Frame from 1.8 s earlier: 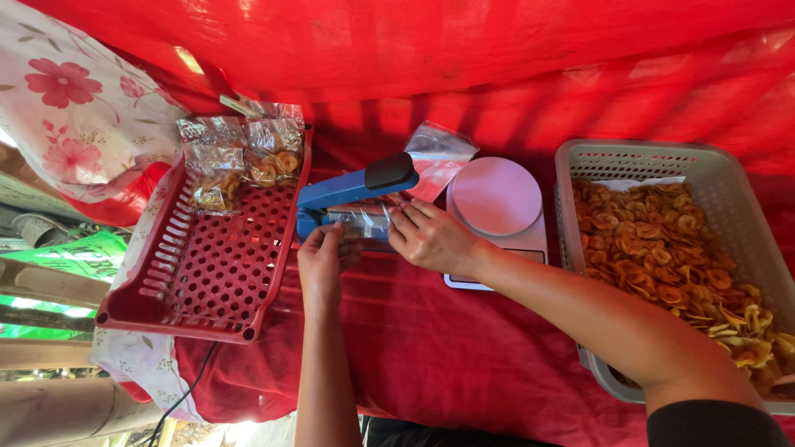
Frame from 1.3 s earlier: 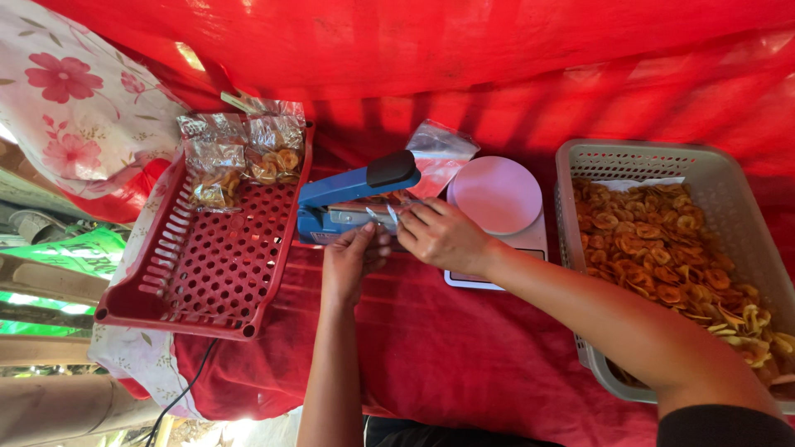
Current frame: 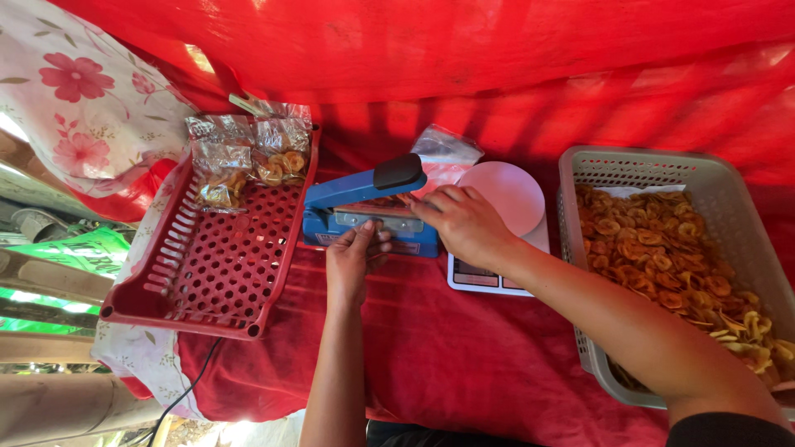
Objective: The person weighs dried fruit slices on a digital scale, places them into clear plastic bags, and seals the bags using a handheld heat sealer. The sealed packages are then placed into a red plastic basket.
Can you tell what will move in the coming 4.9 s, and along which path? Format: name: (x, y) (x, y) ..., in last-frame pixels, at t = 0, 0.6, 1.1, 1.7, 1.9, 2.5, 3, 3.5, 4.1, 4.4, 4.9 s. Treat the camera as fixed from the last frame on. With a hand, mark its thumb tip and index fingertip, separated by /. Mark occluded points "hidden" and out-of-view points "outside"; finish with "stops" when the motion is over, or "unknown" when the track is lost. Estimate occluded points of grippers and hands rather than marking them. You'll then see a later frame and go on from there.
right hand: (439, 224)/(419, 210) (361, 179)/(351, 162) (353, 178)/(365, 165) (368, 187)/(371, 178) (370, 189)/(373, 178) (372, 191)/(373, 168) (373, 188)/(374, 165) (372, 188)/(375, 164) (369, 185)/(375, 175) (356, 174)/(377, 176) (349, 171)/(374, 173)

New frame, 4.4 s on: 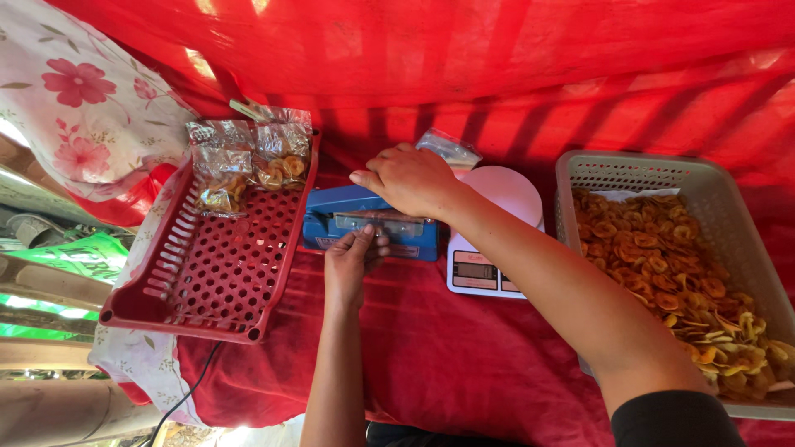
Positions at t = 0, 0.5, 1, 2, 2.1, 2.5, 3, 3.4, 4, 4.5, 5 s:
right hand: (356, 179)/(376, 181) (350, 176)/(374, 178) (352, 178)/(377, 181) (372, 194)/(369, 185) (373, 194)/(374, 184) (375, 193)/(376, 182) (376, 192)/(381, 180) (376, 194)/(380, 181) (374, 193)/(378, 182) (366, 188)/(378, 193) (386, 112)/(373, 108)

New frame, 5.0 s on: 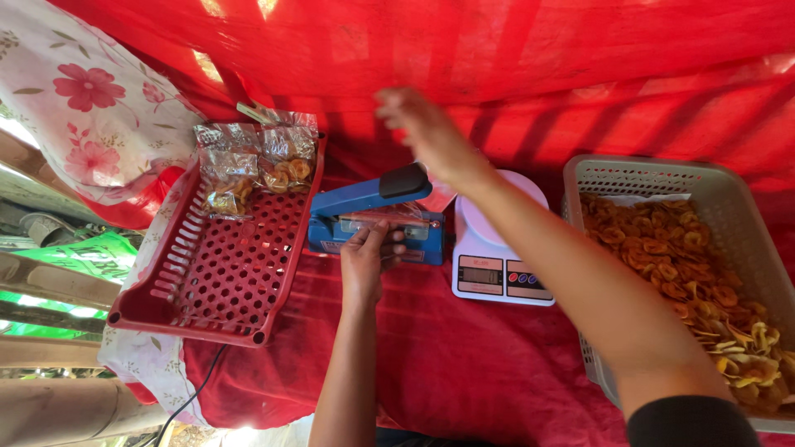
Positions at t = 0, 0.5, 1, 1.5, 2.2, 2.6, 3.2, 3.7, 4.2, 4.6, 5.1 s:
clear bag filled with dried fruit slices: (388, 215) (390, 213) (397, 209) (496, 186) (524, 201) (514, 210) (509, 214) (509, 209) (250, 167) (234, 171) (230, 179)
left hand: (381, 221)/(391, 225) (383, 221)/(394, 223) (389, 219)/(404, 221) (485, 221)/(448, 183) (504, 216)/(503, 201) (495, 212)/(501, 206) (493, 215)/(497, 206) (498, 223)/(491, 212) (243, 170)/(240, 162) (269, 179)/(258, 172) (258, 121)/(242, 107)
right hand: (394, 113)/(380, 108) (420, 235)/(421, 222) (427, 195)/(424, 193) (542, 153)/(536, 157) (522, 223)/(513, 204) (517, 224)/(510, 208) (511, 224)/(502, 212) (509, 226)/(496, 206) (497, 192)/(485, 185) (481, 188)/(476, 183) (491, 143)/(493, 138)

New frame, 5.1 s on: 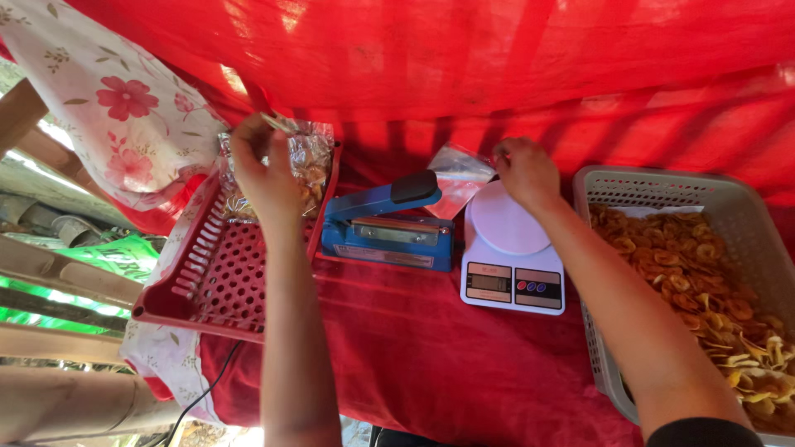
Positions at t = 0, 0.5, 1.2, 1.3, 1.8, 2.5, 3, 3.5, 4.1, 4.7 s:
clear plastic bag: (461, 178) (453, 176) (465, 166) (475, 159) (572, 219) (558, 257) (548, 233) (541, 230) (538, 220) (547, 217)
left hand: (278, 136)/(264, 123) (486, 245)/(489, 233) (495, 246)/(499, 237) (499, 246)/(501, 236) (538, 212)/(503, 169) (550, 210)/(553, 209) (546, 207)/(543, 208) (539, 196)/(527, 184) (518, 209)/(514, 199) (529, 210)/(528, 180)
right hand: (498, 159)/(500, 155) (481, 163)/(483, 163) (487, 151)/(492, 146) (494, 140)/(501, 137) (574, 194)/(570, 192) (574, 202)/(569, 193) (563, 212)/(559, 204) (543, 216)/(550, 199) (559, 205)/(559, 199) (563, 208)/(561, 202)

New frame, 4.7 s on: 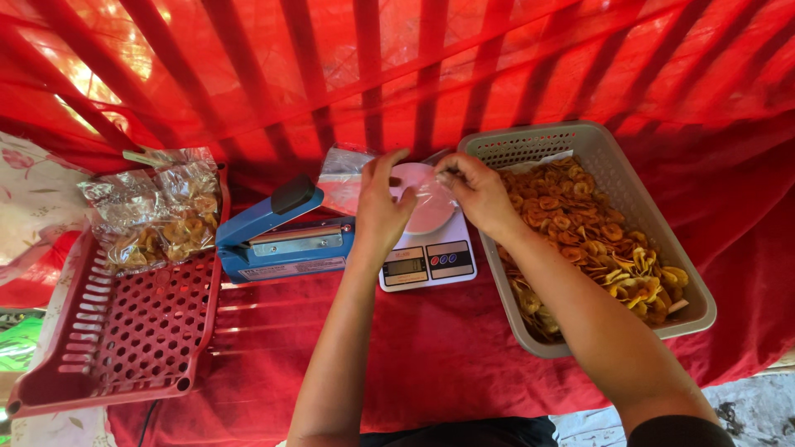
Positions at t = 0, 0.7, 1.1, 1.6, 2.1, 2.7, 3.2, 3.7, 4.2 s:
clear plastic bag: (426, 190) (429, 187) (441, 192) (440, 189) (438, 185) (438, 174) (436, 172) (425, 176) (425, 172)
pinch of dried fruit slices: hidden hidden hidden hidden hidden (523, 192) (465, 143) (422, 181) hidden
left hand: (409, 187)/(400, 158) (413, 193)/(412, 177) (440, 183)/(426, 161) (426, 182)/(429, 150) (420, 176)/(425, 168) (420, 176)/(419, 165) (422, 176)/(420, 158) (415, 170)/(411, 151) (414, 160)/(409, 138)
right hand: (442, 178)/(440, 172) (446, 180)/(449, 167) (462, 177)/(459, 170) (456, 176)/(452, 163) (457, 176)/(455, 165) (523, 196)/(521, 190) (476, 148)/(481, 134) (450, 171)/(441, 160) (492, 157)/(492, 143)

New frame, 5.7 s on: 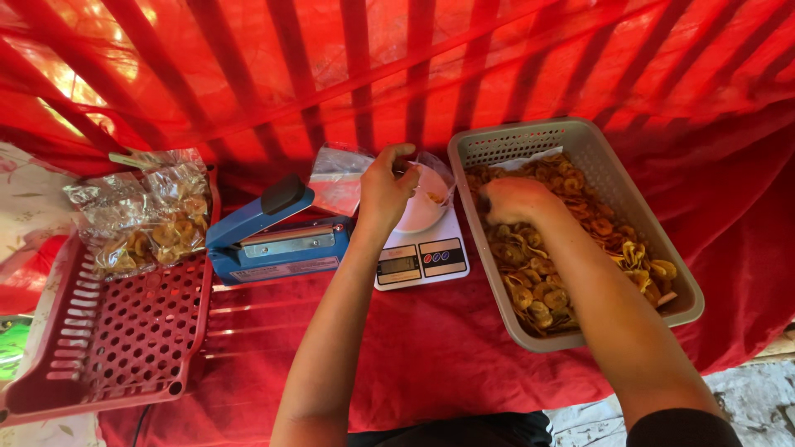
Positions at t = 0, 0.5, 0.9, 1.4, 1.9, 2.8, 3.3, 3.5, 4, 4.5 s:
pinch of dried fruit slices: (484, 205) (498, 186) (435, 173) (429, 199) (431, 201) (431, 201) (433, 202) hidden hidden hidden
pinch of dried fruit slices: hidden hidden hidden hidden hidden (502, 188) (468, 149) (428, 178) (424, 201) (425, 199)
right hand: (494, 220)/(494, 206) (500, 182)/(497, 176) (438, 175)/(434, 168) (523, 200)/(533, 186) (515, 194)/(513, 187) (509, 201)/(498, 183) (475, 158)/(478, 137) (430, 179)/(430, 164) (502, 165)/(503, 161) (502, 182)/(502, 179)

